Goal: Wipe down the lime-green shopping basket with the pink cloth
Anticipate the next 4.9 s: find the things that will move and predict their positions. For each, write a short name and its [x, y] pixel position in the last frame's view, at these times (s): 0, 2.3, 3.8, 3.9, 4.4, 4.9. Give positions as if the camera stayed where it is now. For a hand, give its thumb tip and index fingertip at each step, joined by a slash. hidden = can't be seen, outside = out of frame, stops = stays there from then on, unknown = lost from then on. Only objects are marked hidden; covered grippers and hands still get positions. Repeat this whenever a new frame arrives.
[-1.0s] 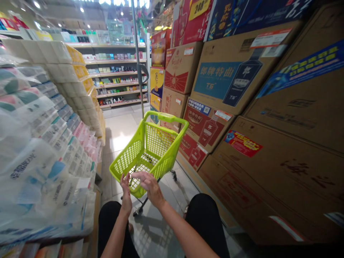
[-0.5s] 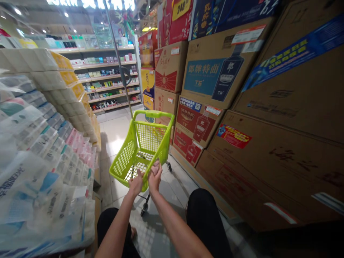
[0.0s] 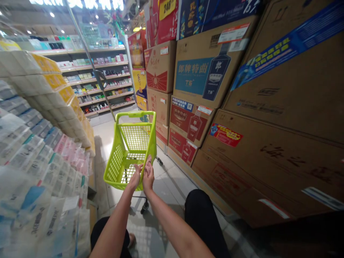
lime-green shopping basket cart: [132, 153] [133, 168] [140, 162] [140, 161] [139, 160] [136, 161]
pink cloth: [148, 165] [161, 152] [162, 159] [163, 166] [159, 179] [153, 186]
left hand: [136, 165]/[144, 164] [154, 170]/[155, 162] [139, 192]/[138, 193] [140, 190]/[140, 191] [146, 184]/[147, 186] [143, 184]/[146, 177]
right hand: [147, 168]/[149, 161] [160, 154]/[160, 150] [159, 162]/[156, 158] [158, 171]/[156, 165] [157, 181]/[157, 174] [153, 190]/[150, 183]

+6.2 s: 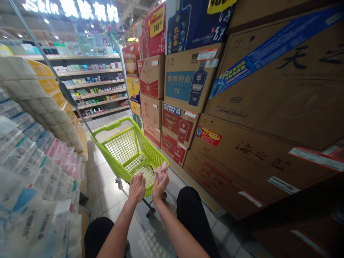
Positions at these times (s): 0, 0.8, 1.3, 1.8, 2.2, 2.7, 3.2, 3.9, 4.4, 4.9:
pink cloth: [161, 171] [155, 181] [151, 187] [160, 179] [166, 173] [164, 161] [156, 156] [157, 182] [159, 175] [149, 169]
left hand: [143, 178]/[144, 173] [141, 173]/[144, 172] [141, 174]/[143, 171] [139, 178]/[141, 175] [141, 180]/[142, 182] [144, 184]/[140, 189] [148, 194]/[143, 198] [156, 191]/[155, 190] [158, 183]/[153, 179] [142, 172]/[143, 171]

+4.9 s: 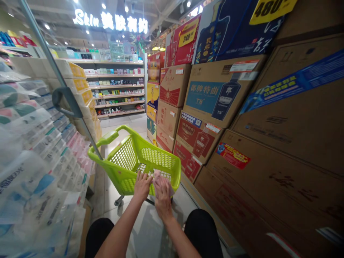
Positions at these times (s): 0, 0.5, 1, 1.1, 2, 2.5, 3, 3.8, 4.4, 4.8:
lime-green shopping basket cart: [140, 166] [135, 169] [136, 170] [137, 171] [139, 172] [142, 171] [143, 170] [146, 169] [148, 173] [148, 174]
pink cloth: [160, 180] [174, 178] [179, 174] [165, 175] [176, 176] [170, 173] [159, 174] [134, 165] [127, 164] [144, 174]
left hand: [151, 181]/[152, 180] [138, 180]/[144, 179] [142, 183]/[148, 180] [143, 182]/[149, 180] [134, 183]/[136, 179] [118, 179]/[113, 176] [120, 177]/[119, 181] [124, 177]/[124, 181] [121, 181]/[122, 184] [122, 181]/[122, 183]
right hand: [162, 193]/[155, 182] [173, 187]/[171, 177] [174, 177]/[171, 172] [165, 179]/[161, 173] [173, 176]/[170, 174] [167, 174]/[165, 171] [156, 175]/[153, 172] [135, 173]/[135, 161] [119, 166]/[122, 161] [146, 180]/[138, 180]

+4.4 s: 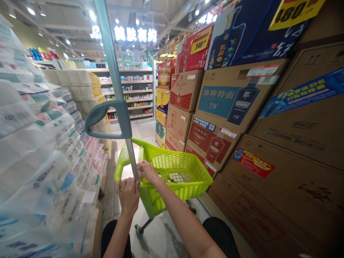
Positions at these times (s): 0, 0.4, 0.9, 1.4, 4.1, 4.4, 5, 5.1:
lime-green shopping basket cart: [163, 176] [163, 177] [163, 176] [165, 173] [157, 170] stops
pink cloth: [142, 166] [159, 177] [179, 179] [187, 181] [182, 184] [168, 184] [181, 183] [180, 183]
left hand: [137, 182]/[138, 185] [139, 182]/[138, 185] [141, 182]/[139, 187] [163, 184]/[163, 179] [159, 181]/[163, 176] [157, 182]/[161, 176] [155, 183]/[158, 177] [155, 183]/[158, 177]
right hand: [135, 167]/[137, 162] [161, 183]/[153, 182] [180, 193]/[175, 181] [193, 191]/[187, 176] [178, 186]/[181, 179] [167, 189]/[170, 181] [173, 188]/[177, 179] [172, 188]/[176, 178]

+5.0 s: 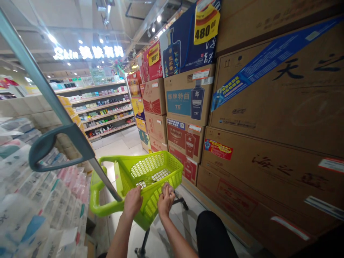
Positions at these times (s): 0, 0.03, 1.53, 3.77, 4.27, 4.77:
lime-green shopping basket cart: [141, 183] [141, 182] [140, 185] [144, 180] [144, 174] [142, 176]
pink cloth: [166, 188] [165, 188] [121, 204] hidden [155, 190] [153, 193]
left hand: [138, 197]/[142, 189] [138, 197]/[142, 189] [105, 205]/[110, 197] [137, 205]/[137, 197] [144, 205]/[141, 195] [136, 199]/[139, 206]
right hand: [160, 196]/[162, 185] [159, 196]/[161, 185] [123, 216]/[114, 209] unknown

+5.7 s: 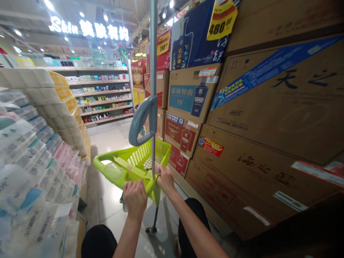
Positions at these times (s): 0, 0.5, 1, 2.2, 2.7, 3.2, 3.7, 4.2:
lime-green shopping basket cart: [138, 165] [134, 163] [131, 167] [141, 168] stops
pink cloth: [157, 171] [149, 176] [156, 178] [130, 174] [131, 177] [172, 175] [173, 153] [167, 179]
left hand: [142, 182]/[144, 187] [129, 183]/[133, 178] [125, 180]/[123, 170] [121, 188]/[127, 183] [121, 190]/[127, 184] [116, 190]/[123, 185] [117, 190]/[123, 184] [127, 181]/[126, 180]
right hand: [162, 175]/[158, 172] [156, 186]/[149, 182] [163, 189]/[155, 177] [130, 186]/[124, 173] [133, 192]/[125, 181] [180, 184]/[169, 175] [174, 164]/[166, 156] [170, 190]/[162, 185]

